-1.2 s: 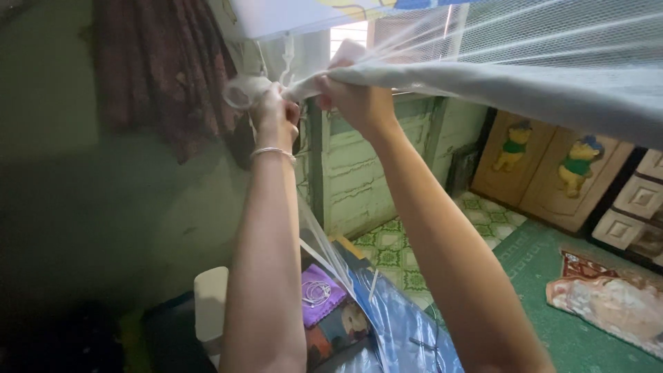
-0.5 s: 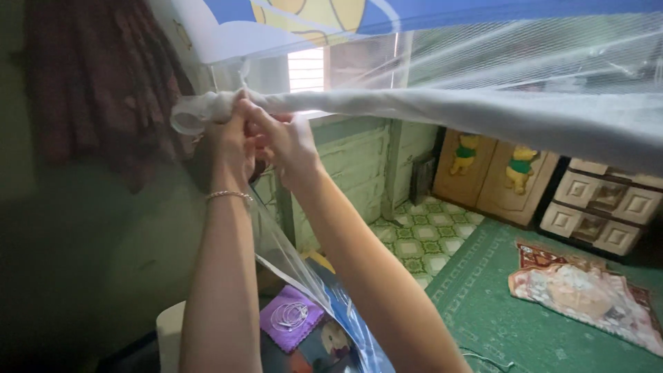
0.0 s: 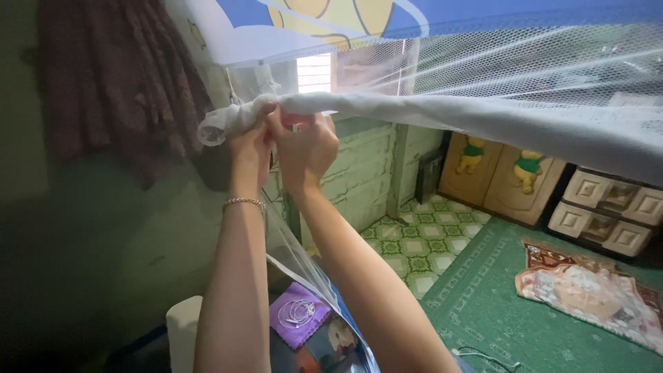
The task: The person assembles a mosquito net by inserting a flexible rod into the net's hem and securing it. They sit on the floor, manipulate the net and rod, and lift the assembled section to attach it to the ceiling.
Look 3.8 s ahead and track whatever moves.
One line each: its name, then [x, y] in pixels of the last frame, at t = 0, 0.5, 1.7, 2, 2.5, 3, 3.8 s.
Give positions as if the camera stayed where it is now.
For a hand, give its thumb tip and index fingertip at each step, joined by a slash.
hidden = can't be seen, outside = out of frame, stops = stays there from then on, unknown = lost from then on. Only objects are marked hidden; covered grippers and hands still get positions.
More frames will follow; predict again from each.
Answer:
white mosquito net with blue cartoon trim: [404, 107] [403, 100] [394, 109] [396, 111] [400, 116] [396, 138] [425, 149]
left hand: [267, 111]/[263, 108] [239, 85]/[246, 90] [247, 101]/[242, 107] [243, 102]/[249, 109] [237, 109]/[232, 116] [214, 107]/[223, 118] [64, 331]/[48, 286]
right hand: [274, 106]/[291, 107] [275, 120]/[274, 115] [255, 112]/[261, 108] [265, 111]/[264, 109] [269, 108]/[255, 92] [296, 120]/[291, 117] [309, 247]/[276, 186]

